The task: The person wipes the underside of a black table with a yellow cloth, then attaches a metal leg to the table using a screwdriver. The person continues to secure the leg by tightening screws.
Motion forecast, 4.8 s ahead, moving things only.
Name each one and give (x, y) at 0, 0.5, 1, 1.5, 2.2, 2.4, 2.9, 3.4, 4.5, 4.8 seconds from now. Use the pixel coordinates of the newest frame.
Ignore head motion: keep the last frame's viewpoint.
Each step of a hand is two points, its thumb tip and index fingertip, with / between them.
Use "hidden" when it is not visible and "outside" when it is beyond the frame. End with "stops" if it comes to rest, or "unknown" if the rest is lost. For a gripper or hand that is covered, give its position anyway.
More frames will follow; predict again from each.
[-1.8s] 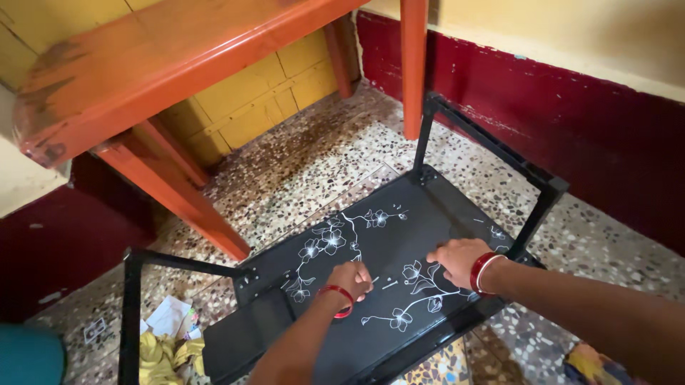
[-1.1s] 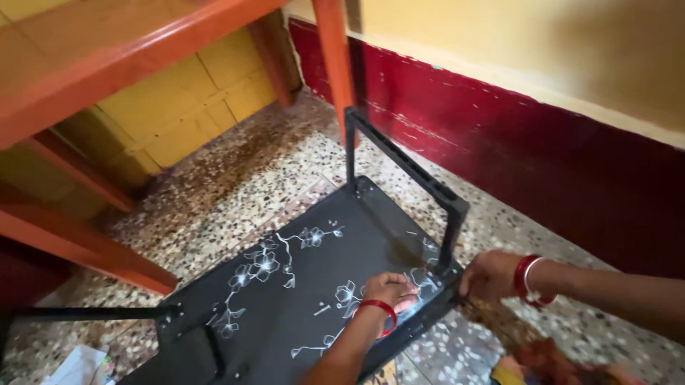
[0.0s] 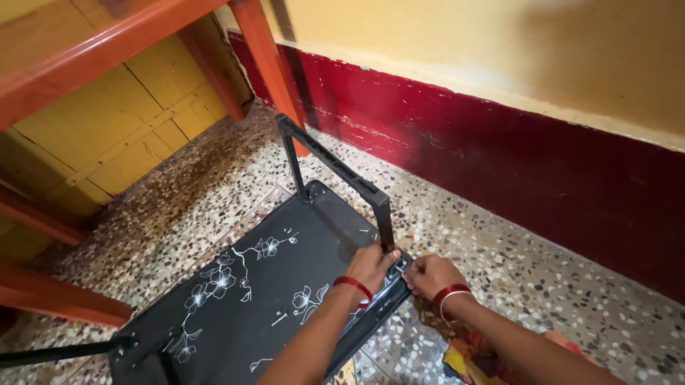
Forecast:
black U-shaped metal table leg: (332, 160) (333, 157) (335, 155) (319, 168) (300, 144) (319, 143) (322, 147) (320, 145) (316, 153) (308, 156)
left hand: (396, 252)/(391, 249) (399, 245)/(392, 242) (400, 242)/(389, 240) (396, 245)/(387, 243) (385, 224)/(375, 219) (392, 230)/(383, 224) (396, 233)/(386, 224) (396, 239)/(384, 221) (393, 252)/(386, 231) (392, 252)/(383, 237)

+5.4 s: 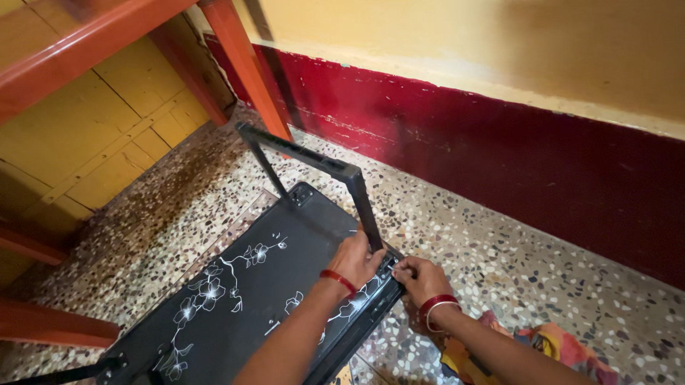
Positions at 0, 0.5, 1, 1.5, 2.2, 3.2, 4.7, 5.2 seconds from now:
black U-shaped metal table leg: (296, 152) (285, 165) (248, 218) (249, 214) (270, 192) (287, 173) (301, 176) (257, 229)
left hand: (382, 251)/(371, 231) (382, 258)/(378, 250) (378, 271)/(366, 256) (375, 274)/(367, 257) (384, 264)/(374, 252) (385, 254)/(380, 252) (386, 269)/(383, 254) (382, 271)/(377, 264)
right hand: (397, 272)/(399, 271) (398, 273)/(399, 272) (396, 273)/(398, 273) (396, 274)/(398, 273) (393, 270)/(397, 269) (391, 277)/(395, 269) (396, 282)/(385, 255) (392, 277)/(400, 276)

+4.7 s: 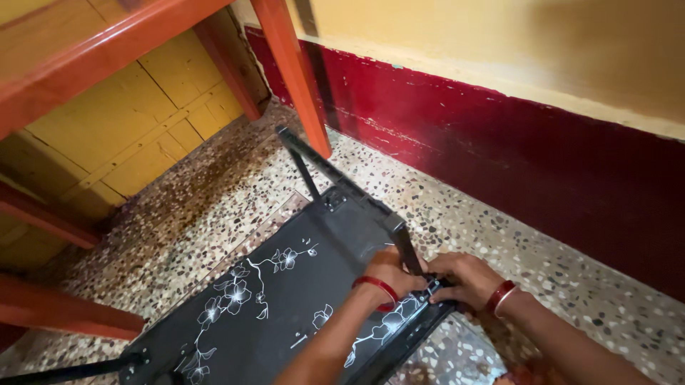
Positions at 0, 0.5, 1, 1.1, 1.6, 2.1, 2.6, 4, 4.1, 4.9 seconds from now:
black U-shaped metal table leg: (338, 179) (290, 231) (274, 259) (272, 257) (246, 207) (227, 251) (227, 268) (330, 161) (330, 160) (340, 157)
small silver screw: hidden (426, 288) (430, 291) (426, 290) (428, 280) (411, 243) (388, 235) (432, 285) (432, 285) (427, 289)
left hand: (423, 286)/(420, 269) (418, 287)/(413, 279) (413, 289)/(407, 280) (414, 287)/(407, 279) (390, 245)/(385, 239) (367, 245)/(364, 235) (365, 244)/(361, 234) (419, 270)/(411, 258) stops
right hand: (433, 301)/(422, 271) (428, 295)/(437, 294) (434, 299)/(433, 297) (434, 298)/(433, 299) (438, 280)/(430, 281) (421, 250)/(410, 244) (390, 236)/(395, 239) (439, 295)/(438, 291) stops

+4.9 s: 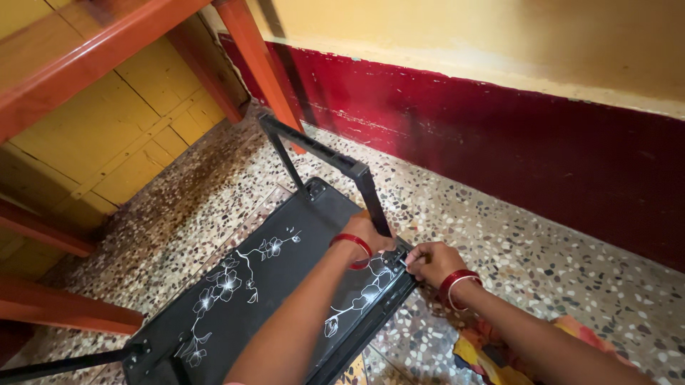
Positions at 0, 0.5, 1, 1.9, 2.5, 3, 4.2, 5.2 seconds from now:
black U-shaped metal table leg: (312, 147) (303, 154) (286, 164) (297, 166) (285, 173) (293, 171) (281, 168) (303, 153)
left hand: (393, 246)/(387, 233) (388, 253)/(389, 241) (382, 260)/(384, 247) (392, 254)/(388, 247) (391, 247)/(387, 247) (394, 249)/(386, 250) (393, 255)/(390, 248) (394, 258)/(389, 247)

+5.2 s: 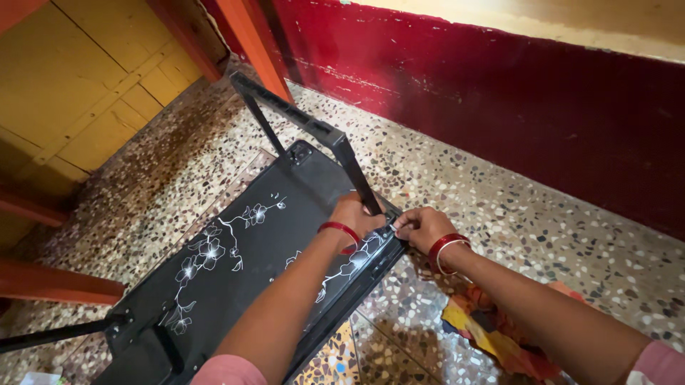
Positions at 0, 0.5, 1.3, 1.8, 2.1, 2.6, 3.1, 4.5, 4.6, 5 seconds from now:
black U-shaped metal table leg: (286, 109) (263, 135) (277, 126) (261, 141) (256, 154) (264, 144) (256, 164) (253, 166) stops
left hand: (383, 220)/(378, 209) (384, 220)/(375, 213) (387, 217)/(376, 214) (391, 209)/(377, 209) (386, 209)/(377, 211) (380, 203)/(381, 212) (378, 209)/(382, 217) stops

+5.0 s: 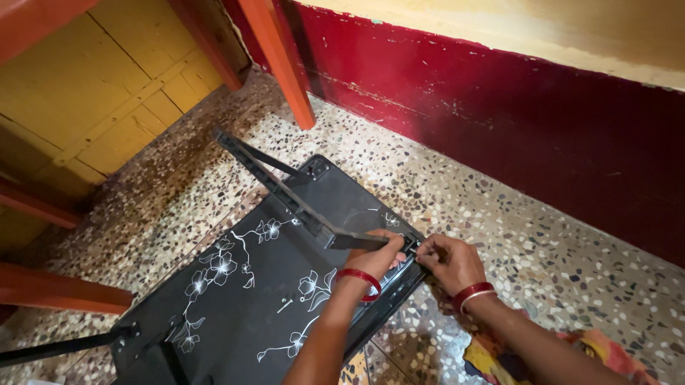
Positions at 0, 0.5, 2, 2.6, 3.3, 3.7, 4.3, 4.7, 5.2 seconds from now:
black U-shaped metal table leg: (271, 185) (266, 196) (265, 203) (263, 207) (263, 187) (274, 162) (273, 166) (263, 181) (243, 168)
left hand: (399, 237)/(401, 243) (401, 245)/(403, 245) (400, 242)/(404, 249) (400, 244)/(402, 251) (403, 244)/(402, 246) (400, 235)/(394, 246) (405, 245)/(399, 248) (403, 247)/(399, 246) (392, 236)/(387, 239)

